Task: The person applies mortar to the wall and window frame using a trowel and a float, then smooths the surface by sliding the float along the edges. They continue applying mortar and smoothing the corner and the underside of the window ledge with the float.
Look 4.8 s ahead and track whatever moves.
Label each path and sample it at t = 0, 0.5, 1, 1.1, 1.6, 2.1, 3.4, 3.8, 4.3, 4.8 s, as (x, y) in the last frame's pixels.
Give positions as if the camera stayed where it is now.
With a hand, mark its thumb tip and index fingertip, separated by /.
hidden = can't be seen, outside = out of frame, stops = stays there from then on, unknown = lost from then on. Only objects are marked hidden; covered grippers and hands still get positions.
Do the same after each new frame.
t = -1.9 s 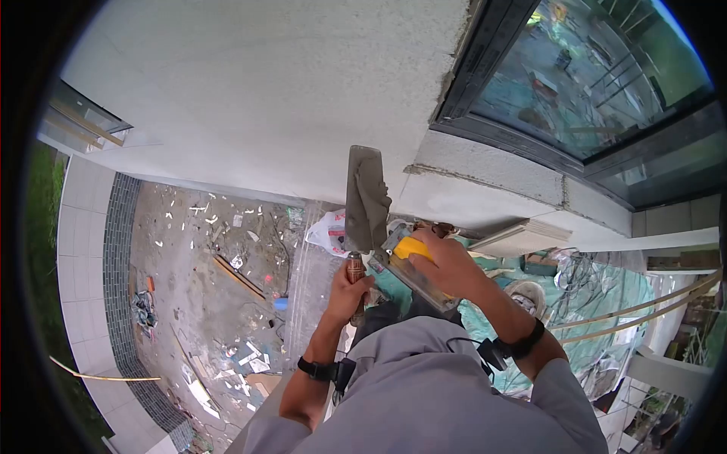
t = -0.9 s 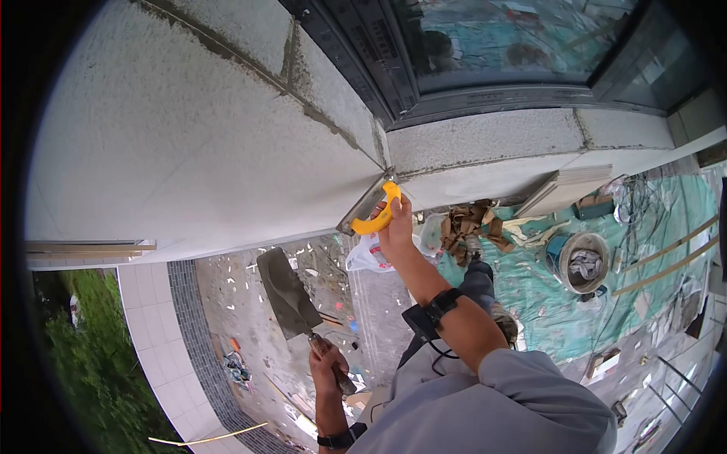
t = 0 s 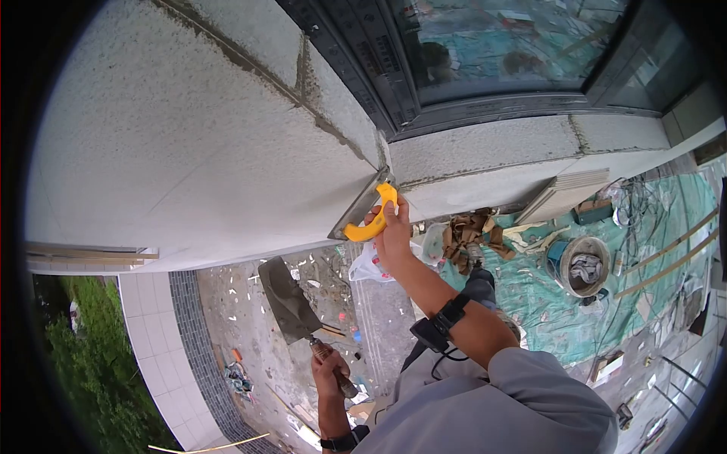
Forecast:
wooden-handled trowel with mortar: (296, 318) (294, 321) (292, 323) (295, 321) (296, 326) (302, 322) (304, 329) (302, 324) (299, 328) (303, 331)
yellow-handled float: (367, 210) (348, 207) (347, 202) (335, 229) (411, 227) (403, 215) (383, 197) (389, 212) (379, 211) (403, 221)
right hand: (391, 204)/(391, 196) (372, 203)/(373, 192) (368, 199)/(368, 187) (358, 216)/(356, 204) (430, 208)/(420, 209) (423, 194)/(413, 195) (379, 218)/(385, 198) (385, 233)/(396, 209) (380, 227)/(388, 203) (397, 231)/(408, 214)

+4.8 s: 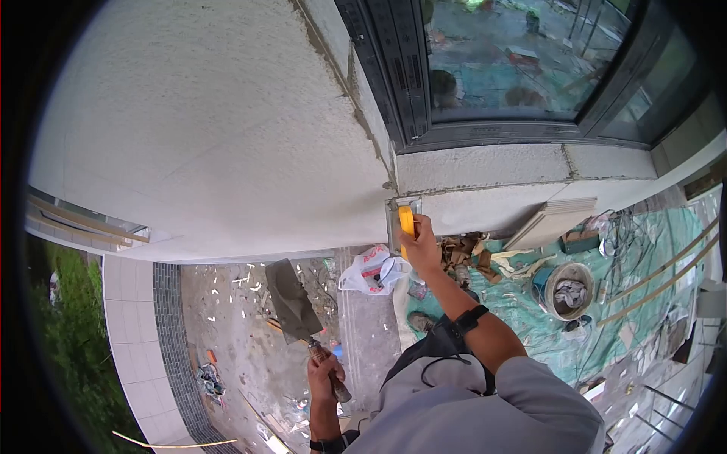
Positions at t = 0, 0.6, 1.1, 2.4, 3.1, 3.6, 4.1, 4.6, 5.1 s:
wooden-handled trowel with mortar: (299, 319) (303, 315) (282, 307) hidden (589, 202) (562, 197) (606, 224) (633, 223) (645, 207)
yellow-handled float: (406, 224) (405, 235) (373, 180) hidden (628, 225) (636, 283) (624, 342) (634, 349) (647, 346)
left hand: (332, 357)/(327, 353) (336, 353)/(331, 351) (320, 346)/(316, 344) unknown
right hand: (400, 232)/(411, 218) (422, 222)/(414, 221) (393, 181)/(378, 174) unknown

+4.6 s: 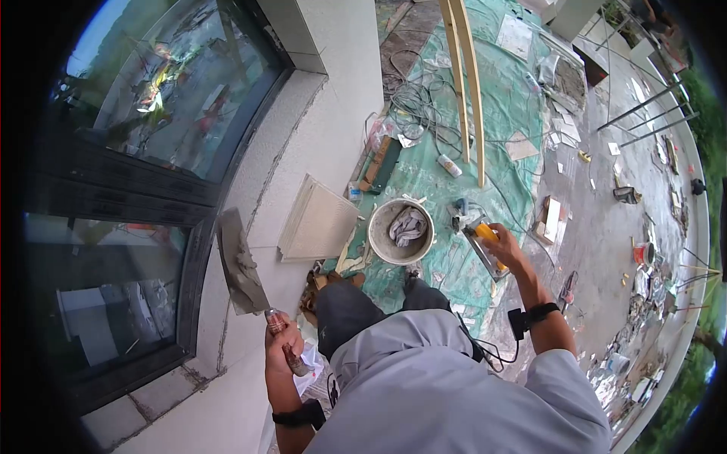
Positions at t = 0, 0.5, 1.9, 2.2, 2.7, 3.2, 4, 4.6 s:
wooden-handled trowel with mortar: (248, 284) (263, 214) (276, 138) (266, 135) (269, 118) (266, 121) (263, 125) (260, 149)
yellow-handled float: (487, 244) (488, 244) (367, 95) (324, 83) (280, 81) (314, 84) (312, 93) (317, 82)
left hand: (284, 331)/(286, 320) (281, 266)/(282, 262) (302, 182)/(297, 179) (293, 169)/(291, 172) (290, 150)/(290, 155) (287, 150)/(286, 155) (282, 154)/(278, 158) (278, 175)/(273, 179)
right hand: (483, 241)/(488, 228) (495, 233)/(495, 235) (370, 98)/(371, 90) (327, 74)/(327, 67) (286, 77)/(290, 69) (319, 85)/(315, 75) (307, 88)/(304, 90) (316, 79)/(316, 70)

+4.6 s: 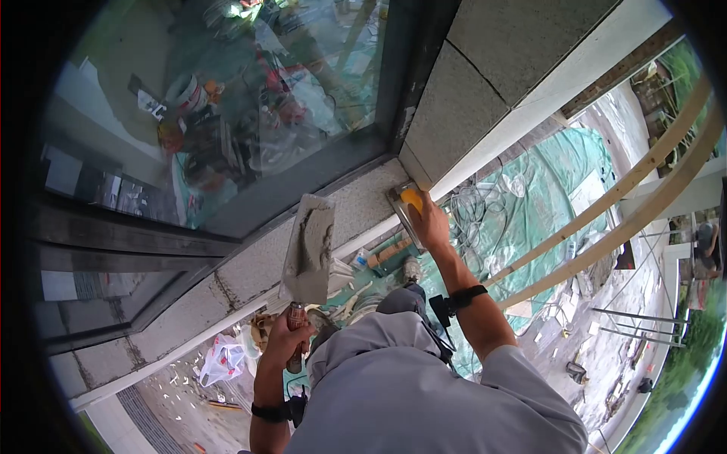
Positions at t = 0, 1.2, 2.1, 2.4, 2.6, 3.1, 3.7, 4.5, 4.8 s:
wooden-handled trowel with mortar: (306, 270) (306, 268) (308, 275) (307, 278) (304, 280) (304, 277) (313, 273) (318, 261) (308, 258)
yellow-handled float: (410, 209) (401, 197) (403, 212) (398, 186) (389, 199) (394, 182) (431, 241) (386, 291) (433, 269)
left hand: (313, 329)/(305, 320) (313, 327)/(306, 318) (317, 332)/(309, 322) (317, 337)/(309, 327) (318, 339)/(311, 330) (316, 337)/(309, 328) (321, 332)/(314, 323) (329, 331)/(329, 320) (318, 324)/(313, 315)
right hand: (411, 207)/(418, 192) (399, 193)/(407, 178) (397, 197)/(404, 180) (395, 177)/(400, 161) (387, 187)/(390, 172) (391, 173)/(397, 159) (427, 227)/(432, 213) (393, 298)/(396, 270) (438, 281)/(433, 272)

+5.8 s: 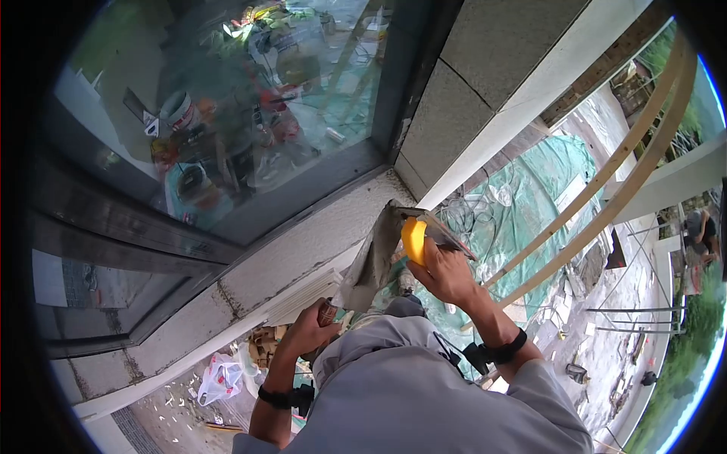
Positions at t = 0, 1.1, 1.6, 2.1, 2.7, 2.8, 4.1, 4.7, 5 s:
wooden-handled trowel with mortar: (366, 272) (291, 294) (287, 291) (296, 287) (310, 275) (318, 278) (301, 277) (304, 276) (296, 279)
yellow-handled float: (426, 235) (418, 189) (420, 182) (414, 176) (366, 263) (356, 270) (410, 194) (408, 179) (415, 189)
left hand: (339, 326)/(334, 311) (275, 343)/(274, 331) (274, 340)/(272, 330) (278, 337)/(277, 326) (292, 332)/(293, 325) (298, 338)/(299, 333) (284, 330)/(282, 320) (287, 329)/(289, 318) (283, 332)/(283, 321)
right hand: (410, 269)/(422, 248) (403, 200)/(415, 192) (399, 191)/(415, 185) (394, 183)/(411, 177) (386, 263)/(375, 259) (393, 264)/(364, 266) (393, 204)/(409, 196) (389, 187)/(407, 182) (393, 198)/(413, 190)

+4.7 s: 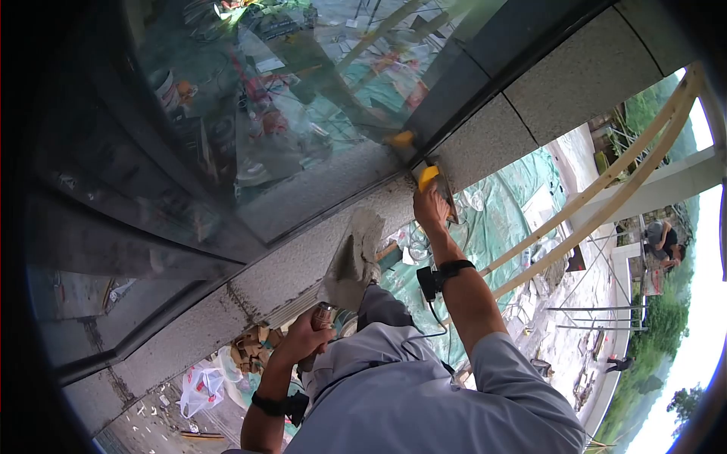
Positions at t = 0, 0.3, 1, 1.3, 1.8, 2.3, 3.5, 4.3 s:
wooden-handled trowel with mortar: (346, 276) (338, 280) (354, 276) (354, 279) (356, 279) (404, 276) (433, 214) (408, 249)
yellow-handled float: (435, 185) (443, 195) (435, 194) (429, 181) (453, 222) (471, 265) (522, 258) (557, 153)
left hand: (333, 332)/(329, 321) (329, 335)/(324, 324) (339, 332)/(333, 324) (341, 335)/(335, 327) (341, 334)/(335, 323) (390, 331)/(382, 328) (409, 287)/(401, 271) (375, 313)/(370, 300)
right hand: (417, 191)/(432, 188) (423, 202)/(439, 196) (416, 200)/(432, 195) (412, 186)/(425, 183) (436, 224)/(446, 223) (498, 268)/(467, 264) (523, 301)/(518, 268) (536, 174)/(551, 154)

